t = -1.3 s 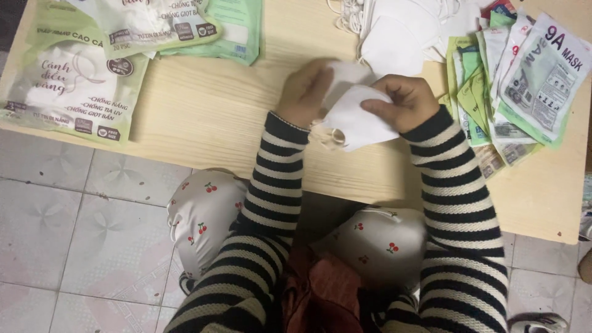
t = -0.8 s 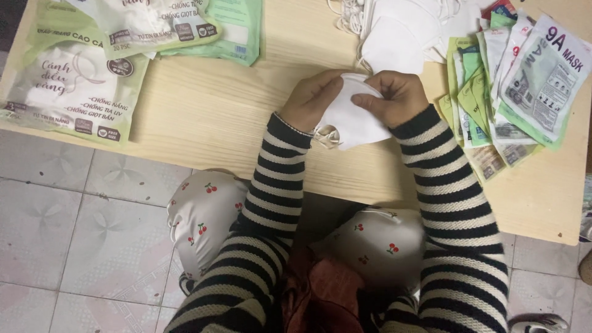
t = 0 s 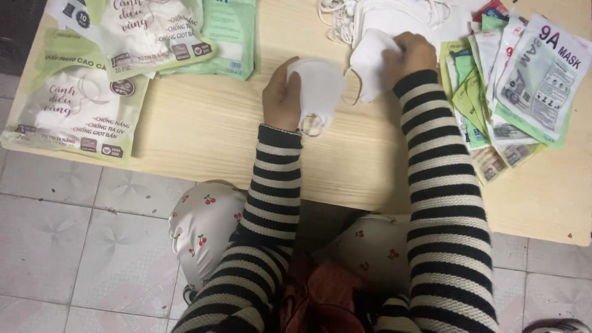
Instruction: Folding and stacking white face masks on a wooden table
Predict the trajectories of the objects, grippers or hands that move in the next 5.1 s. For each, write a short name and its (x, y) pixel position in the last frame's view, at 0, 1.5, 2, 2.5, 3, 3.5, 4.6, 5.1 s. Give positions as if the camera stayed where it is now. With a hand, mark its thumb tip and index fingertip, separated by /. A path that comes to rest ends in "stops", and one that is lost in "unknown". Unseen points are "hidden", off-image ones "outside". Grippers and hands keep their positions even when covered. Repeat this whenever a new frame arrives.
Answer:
white face mask: hidden hidden hidden hidden (380, 34) (380, 47) hidden hidden
white face mask: hidden (363, 57) (362, 78) (362, 78) (362, 78) (362, 78) (362, 78) (368, 56)
left hand: (293, 73)/(297, 60) (276, 67)/(281, 55) (296, 72)/(302, 63) (294, 71)/(300, 61) (291, 69)/(298, 59) (284, 67)/(288, 57) (292, 69)/(300, 59) (287, 69)/(293, 59)
right hand: (391, 52)/(394, 42) (363, 79)/(370, 73) (370, 74)/(383, 49) (371, 70)/(376, 54) (376, 56)/(379, 52) (394, 29)/(401, 30) (368, 70)/(388, 50) (391, 41)/(394, 37)

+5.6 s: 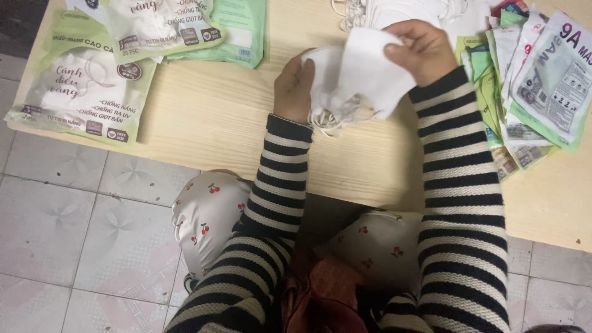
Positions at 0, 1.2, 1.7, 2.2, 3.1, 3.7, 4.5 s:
stack of white face masks: (327, 88) (334, 96) (335, 101) (337, 102) (327, 97) (342, 97) (340, 94)
white face mask: (375, 72) (338, 95) (338, 99) (340, 100) hidden hidden hidden
white face mask: hidden hidden hidden (397, 31) (361, 63) (347, 94) hidden
left hand: (307, 62)/(318, 53) (316, 64)/(327, 65) (319, 66)/(328, 66) (322, 66)/(334, 66) (319, 63)/(324, 60) (326, 74)/(323, 60) (316, 78)/(330, 71)
right hand: (384, 46)/(385, 37) (341, 78)/(342, 65) (342, 77)/(345, 73) (352, 75)/(349, 72) (376, 39)/(386, 39) (354, 62)/(357, 60) (394, 55)/(415, 34)

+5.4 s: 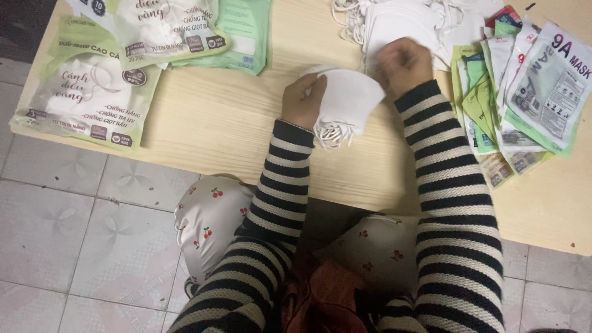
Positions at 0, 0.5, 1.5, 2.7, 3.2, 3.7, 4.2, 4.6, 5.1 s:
stack of white face masks: (347, 102) (346, 106) (346, 104) (337, 95) (334, 108) (329, 103) (333, 105) (340, 102) (340, 103)
white face mask: (396, 32) (396, 32) (352, 91) hidden hidden hidden hidden hidden hidden
white face mask: hidden hidden (401, 33) (402, 41) (372, 65) (358, 79) (359, 81) (345, 96) hidden
left hand: (324, 78)/(330, 76) (324, 80)/(326, 95) (319, 73)/(329, 77) (308, 72)/(314, 70) (309, 73)/(320, 64) (312, 71)/(320, 65) (313, 78)/(316, 63) (314, 71)/(318, 62) (316, 78)/(317, 64)
right hand: (378, 58)/(379, 58) (400, 57)/(427, 27) (365, 74)/(372, 76) (437, 34)/(441, 29) (411, 46)/(419, 36) (375, 66)/(381, 64) (381, 63)/(386, 61) (359, 76)/(362, 77) (386, 63)/(391, 41)

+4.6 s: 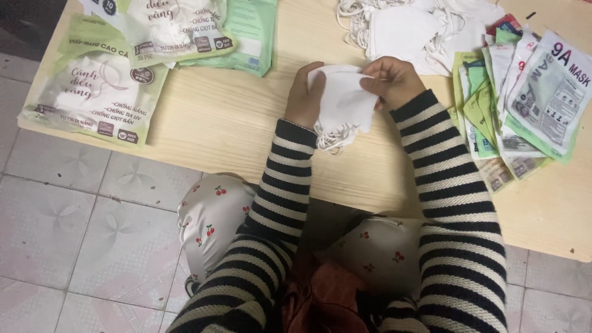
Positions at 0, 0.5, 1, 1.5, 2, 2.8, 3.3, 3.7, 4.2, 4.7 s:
white face mask: (401, 32) (401, 32) (384, 70) (391, 71) (414, 59) (355, 100) (350, 104) (343, 103) (354, 103) hidden
left hand: (317, 72)/(321, 64) (319, 80)/(320, 67) (320, 81)/(324, 69) (322, 82)/(326, 74) (321, 83)/(326, 75) (312, 73)/(320, 66) (312, 70)/(326, 65) (317, 69)/(322, 66) (315, 71)/(328, 72) (323, 97)/(331, 62)
right hand: (361, 79)/(364, 79) (388, 67)/(393, 45) (386, 85)/(388, 81) (399, 78)/(414, 71) (428, 44)/(437, 32) (369, 81)/(369, 71) (362, 84)/(364, 76) (363, 80)/(363, 72) (379, 78)/(379, 82) (396, 44)/(416, 17)

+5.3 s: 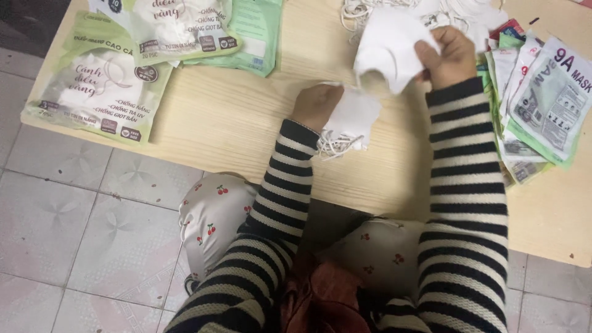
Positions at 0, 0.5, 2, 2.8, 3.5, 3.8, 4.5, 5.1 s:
stack of white face masks: (350, 116) (349, 114) (349, 119) (350, 115) (356, 124) (343, 116) (353, 116) (357, 103)
bundle of white face masks: hidden hidden (487, 26) (418, 72) (435, 75) stops
white face mask: (390, 46) (353, 109) hidden hidden hidden hidden hidden hidden
left hand: (339, 85)/(340, 101) (335, 90)/(329, 99) (336, 93)/(320, 108) (338, 91)/(323, 105) (349, 96)/(342, 90) (337, 89)/(329, 89) (340, 90)/(342, 102) (332, 75)/(337, 65)
right hand: (414, 43)/(422, 43) (403, 88)/(406, 73) (513, 20)/(528, 8) (473, 36)/outside (424, 62)/(421, 41) (401, 73)/(402, 58) (411, 61)/(436, 35) (424, 61)/(427, 55)

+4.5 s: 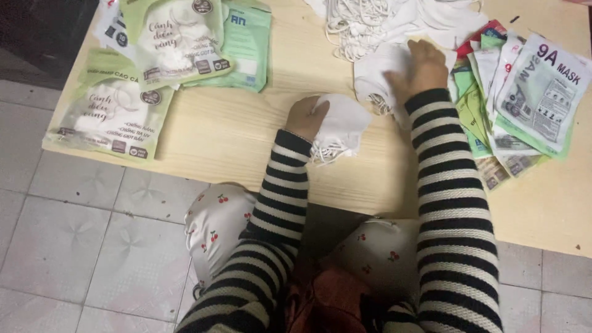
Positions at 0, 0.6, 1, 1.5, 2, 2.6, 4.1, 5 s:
stack of white face masks: (339, 125) (340, 112) (329, 115) (338, 117) (345, 126) (340, 119) stops
white face mask: hidden (378, 78) (367, 86) (342, 109) hidden hidden hidden hidden
white face mask: hidden hidden hidden hidden (383, 73) (392, 58) (344, 112) hidden
left hand: (325, 102)/(329, 113) (314, 89)/(318, 80) (302, 85)/(312, 77) (313, 89)/(325, 83) (325, 99)/(324, 114) (315, 95)/(311, 111) (312, 93)/(321, 89) (318, 96)/(324, 94)
right hand: (388, 71)/(409, 45) (402, 70)/(405, 64) (387, 69)/(400, 70) (357, 92)/(369, 91) (381, 86)/(407, 55) (400, 63)/(415, 56) (393, 87)/(416, 65) (420, 52)/(421, 54)

